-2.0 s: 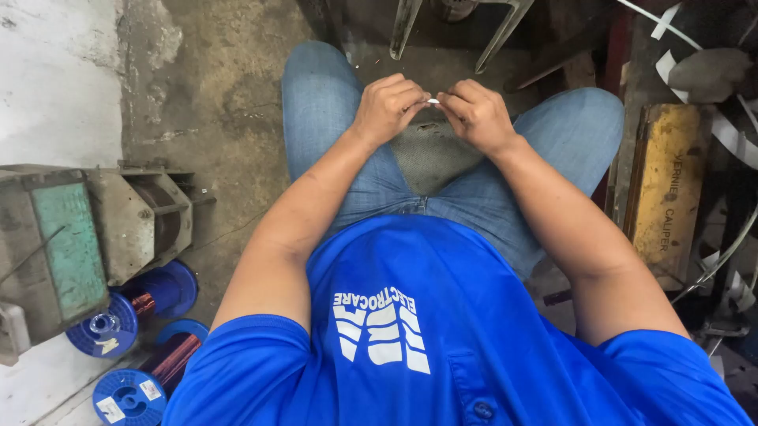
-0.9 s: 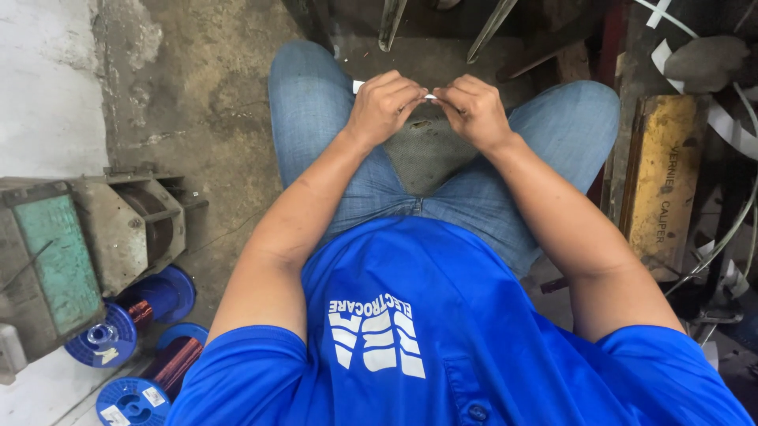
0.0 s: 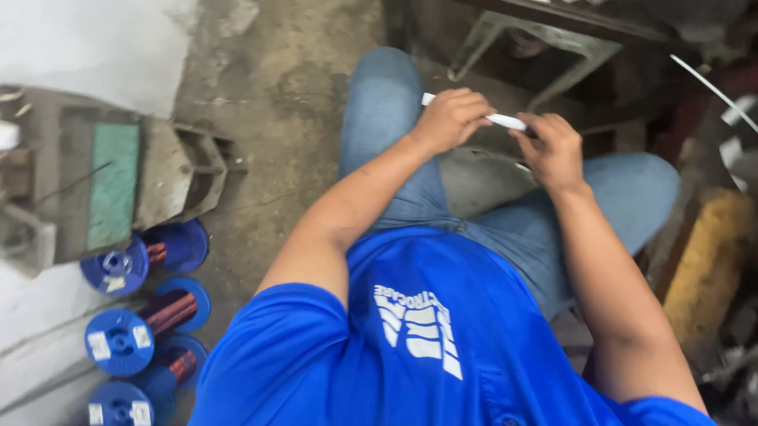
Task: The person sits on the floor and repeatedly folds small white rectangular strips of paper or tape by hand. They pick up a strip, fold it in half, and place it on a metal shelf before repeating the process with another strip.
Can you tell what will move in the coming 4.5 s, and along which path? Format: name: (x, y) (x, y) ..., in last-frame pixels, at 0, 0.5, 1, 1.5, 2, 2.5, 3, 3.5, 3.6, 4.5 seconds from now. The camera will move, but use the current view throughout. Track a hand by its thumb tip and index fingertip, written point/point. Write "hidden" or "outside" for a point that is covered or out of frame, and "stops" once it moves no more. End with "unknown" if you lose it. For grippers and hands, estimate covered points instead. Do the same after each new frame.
white paper strip: (488, 116) (474, 114) (447, 113) (465, 120) (485, 47) outside hidden hidden hidden hidden
left hand: (495, 120)/(490, 116) (483, 120)/(483, 111) (446, 113)/(444, 111) (457, 122)/(454, 120) (466, 52)/(470, 51) outside outside outside outside outside
right hand: (512, 130)/(517, 118) (500, 120)/(500, 113) (464, 116)/(463, 105) (477, 119)/(479, 114) (535, 87)/(533, 85) (556, 101)/(553, 108) (542, 107)/(539, 102) (543, 103)/(540, 107) stops

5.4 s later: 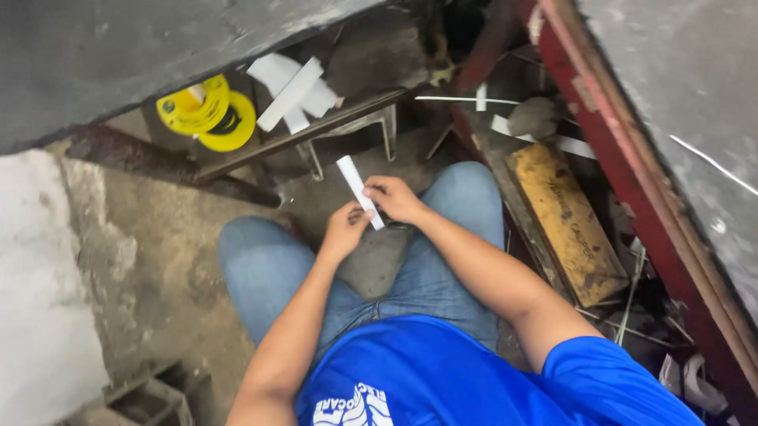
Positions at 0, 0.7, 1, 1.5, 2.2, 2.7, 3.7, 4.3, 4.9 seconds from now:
white paper strip: (359, 191) (356, 210) (354, 209) (347, 212) (360, 239) stops
left hand: (376, 211)/(371, 207) (343, 209)/(338, 207) (339, 208)/(334, 206) (340, 211)/(333, 197) (359, 241)/(360, 236) (359, 241)/(364, 239) (357, 238)/(362, 239) (358, 241)/(360, 241) (351, 238)/(353, 235)
right hand: (367, 191)/(362, 189) (356, 218)/(357, 206) (354, 216)/(355, 205) (353, 216)/(358, 214) (360, 237)/(365, 238) (361, 241)/(366, 244) (363, 240)/(365, 242) stops

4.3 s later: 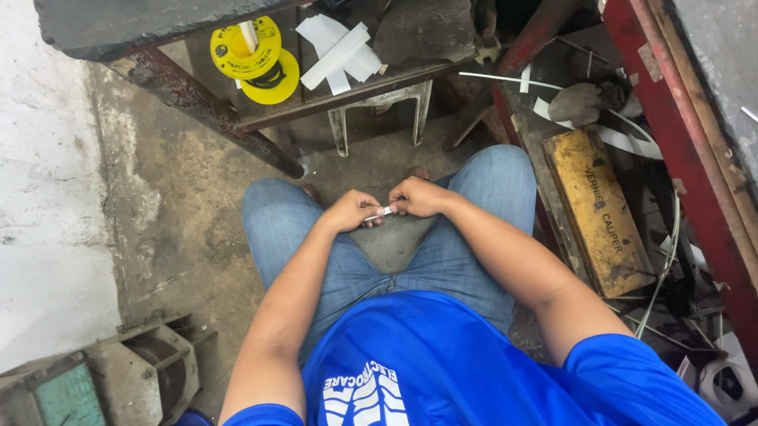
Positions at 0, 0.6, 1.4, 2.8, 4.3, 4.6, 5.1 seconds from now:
left hand: (383, 212)/(384, 212) (376, 207)/(379, 205) (380, 204)/(384, 205) (366, 199)/(370, 198) (377, 208)/(380, 205) (377, 205)/(381, 203) (384, 211)/(388, 209)

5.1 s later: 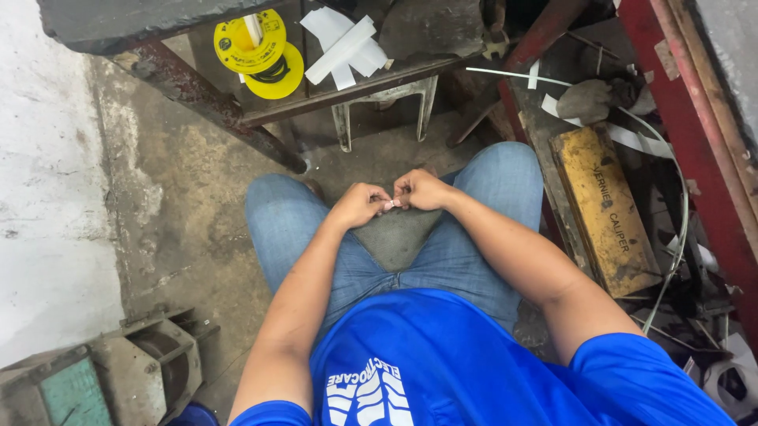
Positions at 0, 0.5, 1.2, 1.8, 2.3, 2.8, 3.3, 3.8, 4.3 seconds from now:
white paper strip: (393, 204) (390, 204) (392, 198) (387, 188) (390, 187) (392, 176) (390, 163) (389, 156) (392, 163)
left hand: (388, 207)/(392, 205) (385, 206)/(388, 205) (376, 206)/(379, 203) (380, 197)/(380, 185) (382, 198)/(379, 187) (379, 192)/(378, 183) (365, 179)/(359, 166) (353, 168)/(341, 159) (362, 174)/(349, 158)
right hand: (394, 205)/(398, 204) (393, 205)/(400, 204) (407, 192)/(413, 196) (400, 181)/(400, 169) (404, 186)/(403, 177) (407, 167)/(408, 155) (421, 148)/(424, 138) (425, 147)/(429, 135) (413, 159)/(416, 141)

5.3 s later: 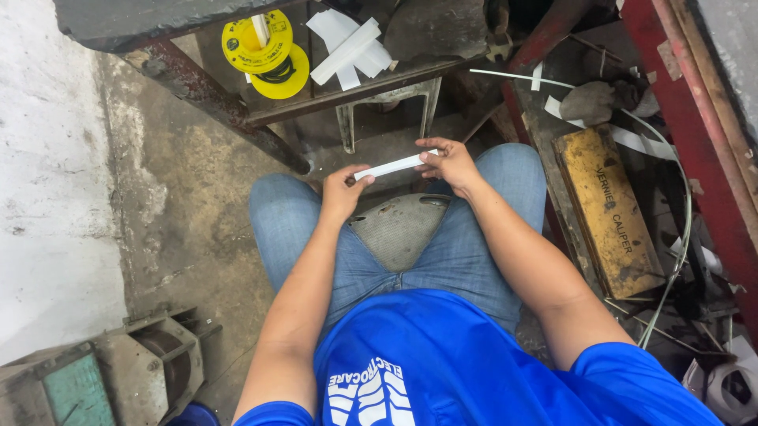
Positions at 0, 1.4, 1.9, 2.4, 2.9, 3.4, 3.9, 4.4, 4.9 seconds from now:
white paper strip: (396, 166) (394, 179) (394, 177) (395, 178) (390, 179) (388, 170) (392, 175) (389, 177) (383, 178)
left hand: (376, 178)/(370, 166) (382, 183)/(383, 181) (382, 180)/(382, 183) (383, 186)/(384, 177) (383, 182)/(382, 183) (385, 179)/(382, 162) (384, 180)/(386, 178) (385, 183)/(384, 181) (389, 180)/(390, 176)
right hand: (419, 156)/(417, 141) (398, 183)/(397, 180) (397, 180)/(399, 181) (399, 182)/(397, 176) (395, 181)/(402, 183) (395, 174)/(394, 164) (393, 181)/(391, 175) stops

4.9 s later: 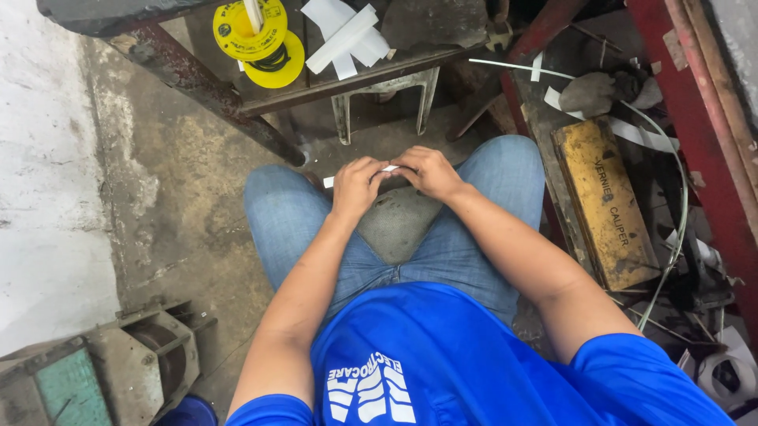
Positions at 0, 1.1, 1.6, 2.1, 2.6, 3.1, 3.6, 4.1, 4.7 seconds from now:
white paper strip: (381, 170) (362, 169) (367, 172) (254, 57) (248, 25) hidden hidden hidden hidden
white paper strip: hidden hidden hidden hidden hidden hidden (344, 41) (380, 107) (397, 176)
left hand: (388, 173)/(389, 168) (379, 169)/(377, 159) (382, 171)/(381, 171) (225, 58)/(223, 53) (224, 27)/(225, 16) (328, 70)/(324, 48) (321, 65)/(317, 58) (371, 148)/(371, 146) (386, 169)/(378, 159)
right hand: (392, 172)/(391, 166) (400, 168)/(393, 150) (395, 168)/(393, 164) (399, 158)/(399, 132) (398, 162)/(394, 144) (395, 165)/(391, 151) (393, 162)/(389, 155) (393, 154)/(392, 145) (398, 185)/(408, 183)

